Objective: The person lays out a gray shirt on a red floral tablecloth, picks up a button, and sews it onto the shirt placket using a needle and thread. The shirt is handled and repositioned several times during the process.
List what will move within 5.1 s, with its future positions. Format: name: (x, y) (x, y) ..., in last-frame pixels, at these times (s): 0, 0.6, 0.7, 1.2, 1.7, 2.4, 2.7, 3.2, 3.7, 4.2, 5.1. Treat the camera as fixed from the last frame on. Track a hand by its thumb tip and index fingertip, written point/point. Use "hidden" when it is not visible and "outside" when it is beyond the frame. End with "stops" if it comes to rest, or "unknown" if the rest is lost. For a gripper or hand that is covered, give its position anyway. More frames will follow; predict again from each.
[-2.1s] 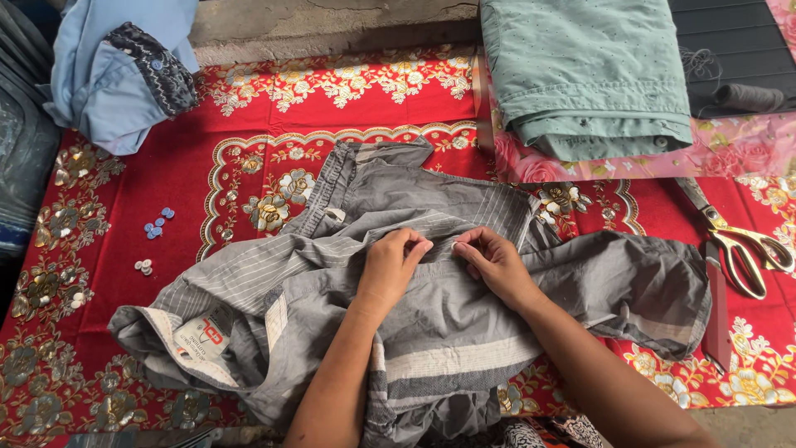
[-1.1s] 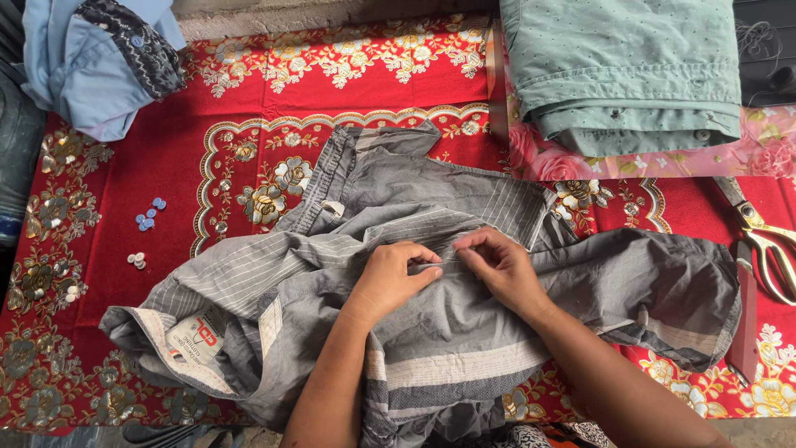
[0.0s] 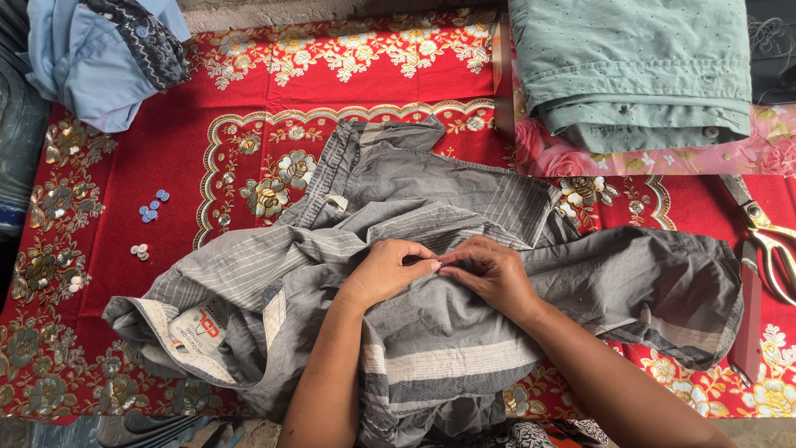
small white button: (440, 264) (440, 262) (443, 263) (440, 262) (444, 260) (444, 264) hidden hidden hidden (441, 261) (442, 288)
left hand: (437, 267)/(435, 262) (436, 267)/(435, 259) (437, 266)/(435, 259) (438, 268)/(434, 260) (437, 267)/(432, 259) (438, 269)/(437, 258) (436, 262)/(439, 243) (444, 267)/(439, 251) (435, 252)/(433, 251) stops
right hand: (445, 274)/(444, 258) (448, 273)/(443, 257) (448, 275)/(445, 256) (449, 272)/(444, 258) (451, 270)/(447, 252) (456, 267)/(454, 258) (465, 250)/(465, 242) (463, 256)/(464, 250) (455, 262)/(455, 256) (447, 263)/(449, 257) (442, 276)/(444, 255)

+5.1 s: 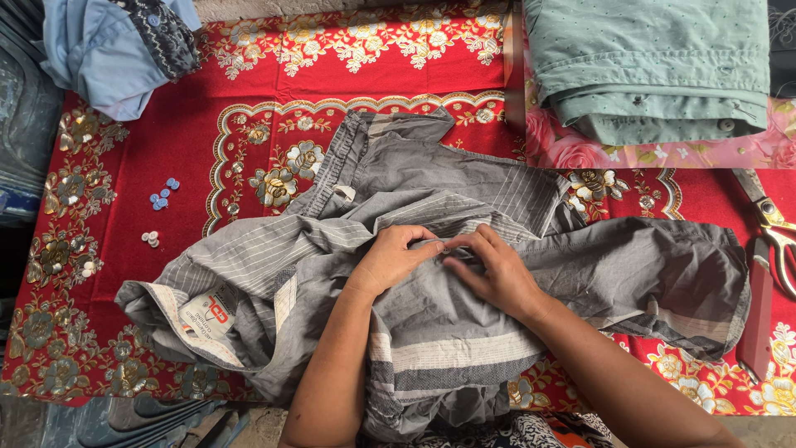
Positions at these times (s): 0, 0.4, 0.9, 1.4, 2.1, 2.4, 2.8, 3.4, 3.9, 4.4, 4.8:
small white button: (451, 276) (451, 288) (451, 288) (451, 288) (451, 288) (451, 288) (451, 288) (451, 288) (448, 272) (453, 252) (455, 251)
left hand: (439, 246)/(439, 245) (444, 254)/(443, 247) (445, 257)/(444, 248) (446, 258)/(446, 249) (448, 260)/(449, 251) (447, 257)/(446, 242) (452, 264)/(441, 238) (448, 261)/(437, 236) (444, 253)/(435, 233) (450, 259)/(440, 235) (450, 257)/(440, 235)
right hand: (450, 267)/(452, 246) (473, 257)/(472, 247) (467, 259)/(464, 248) (465, 259)/(464, 250) (468, 253)/(467, 247) (478, 249)/(476, 242) (464, 264)/(463, 249) (476, 265)/(479, 265) (454, 293)/(451, 278) (460, 270)/(461, 250) (467, 257)/(466, 253)

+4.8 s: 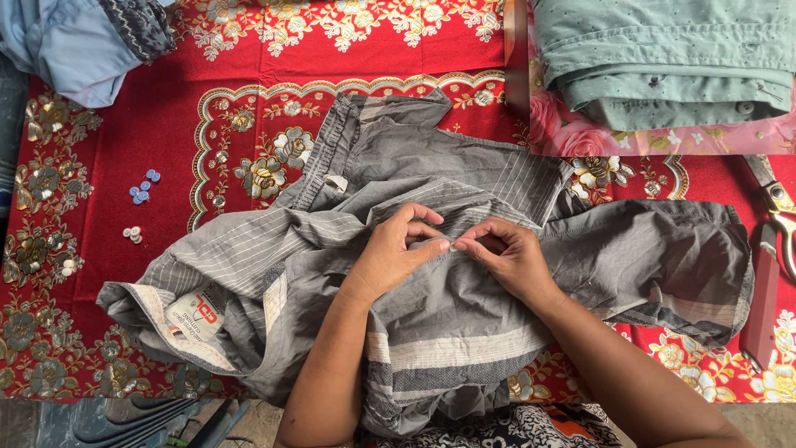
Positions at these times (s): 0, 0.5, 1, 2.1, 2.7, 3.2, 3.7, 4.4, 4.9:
right hand: (464, 246)/(463, 242) (459, 257)/(456, 239) (461, 248)/(462, 244) (462, 264)/(449, 243) (458, 264)/(454, 244) (457, 264)/(457, 242) (469, 250)/(449, 229) (472, 251)/(464, 247) (469, 256)/(464, 252)

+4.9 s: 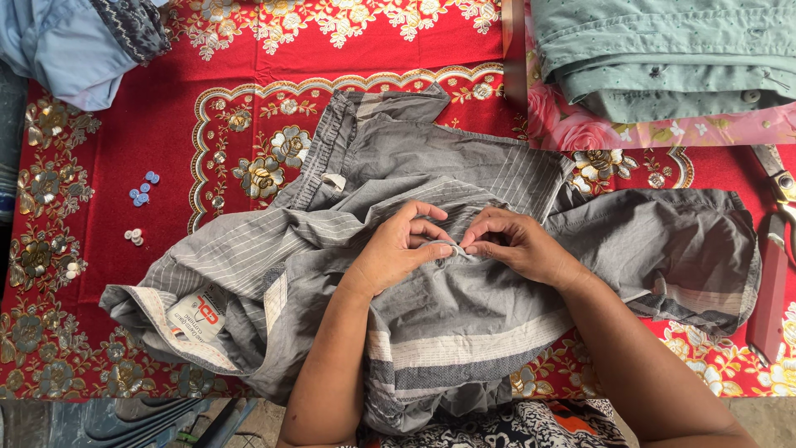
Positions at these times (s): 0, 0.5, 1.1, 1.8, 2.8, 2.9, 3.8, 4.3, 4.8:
left hand: (448, 249)/(444, 218) (449, 251)/(447, 220) (451, 253)/(446, 220) (450, 253)/(444, 221) (453, 254)/(451, 230) (455, 254)/(453, 231) (455, 256)/(453, 236) (454, 256)/(454, 233) (455, 253)/(448, 222)

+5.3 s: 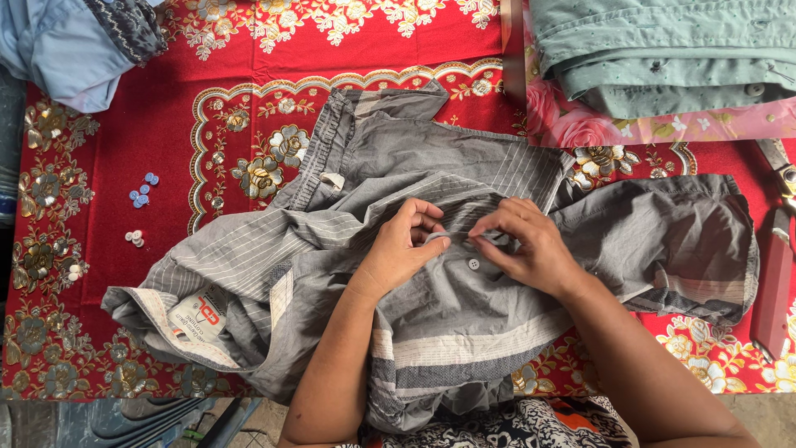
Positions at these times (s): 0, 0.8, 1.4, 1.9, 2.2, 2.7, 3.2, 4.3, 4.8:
small white button: (474, 264) (461, 240) (456, 243) (457, 248) (457, 247) (458, 247) (459, 246) (451, 225) (456, 229)
sewing needle with thread: hidden hidden hidden hidden hidden hidden hidden (472, 214) (463, 232)
left hand: (449, 243)/(438, 216) (453, 247)/(454, 236) (452, 245)/(451, 239) (452, 248)/(456, 240) (451, 252)/(452, 238) (450, 251)/(447, 237) (450, 251)/(453, 240) (445, 225)/(448, 216) (447, 230)/(450, 222)
right hand: (475, 247)/(477, 236) (468, 242)/(470, 235) (467, 255)/(463, 235) (462, 261)/(464, 241) (475, 256)/(468, 232) (469, 242)/(462, 232) (471, 248)/(466, 243) (481, 222)/(472, 205) (477, 236)/(473, 225)

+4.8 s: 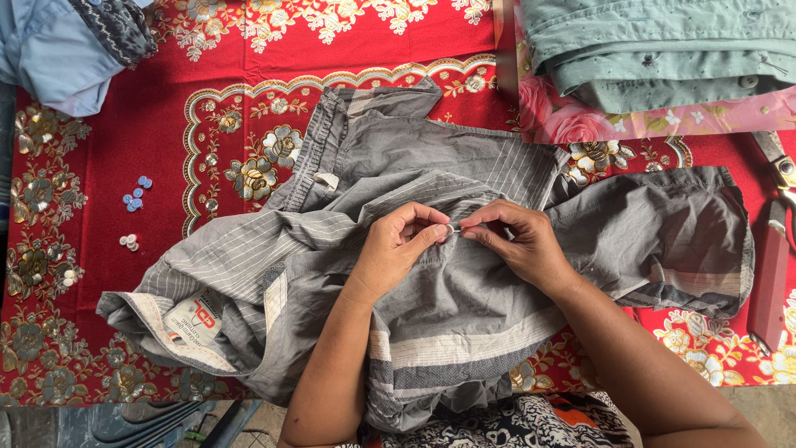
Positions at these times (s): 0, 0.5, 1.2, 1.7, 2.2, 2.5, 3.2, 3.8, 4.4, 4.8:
sewing needle with thread: (456, 230) (456, 228) (459, 228) (456, 241) (454, 239) hidden hidden (457, 222) (474, 218) hidden
left hand: (440, 229)/(443, 221) (443, 233)/(449, 225) (448, 243)/(440, 244) (447, 257)/(442, 243) (441, 237)/(443, 232) (447, 241)/(445, 233) (455, 248)/(445, 232) (443, 235)/(436, 229) (431, 256)/(423, 237) (428, 207)/(420, 196)
right hand: (471, 235)/(466, 224) (467, 236)/(462, 226) (471, 231)/(471, 220) (466, 239)/(468, 231) (464, 246)/(462, 238) (463, 243)/(460, 234) (468, 238)/(460, 226) (483, 222)/(471, 214) (477, 232)/(484, 211) (486, 197)/(499, 184)

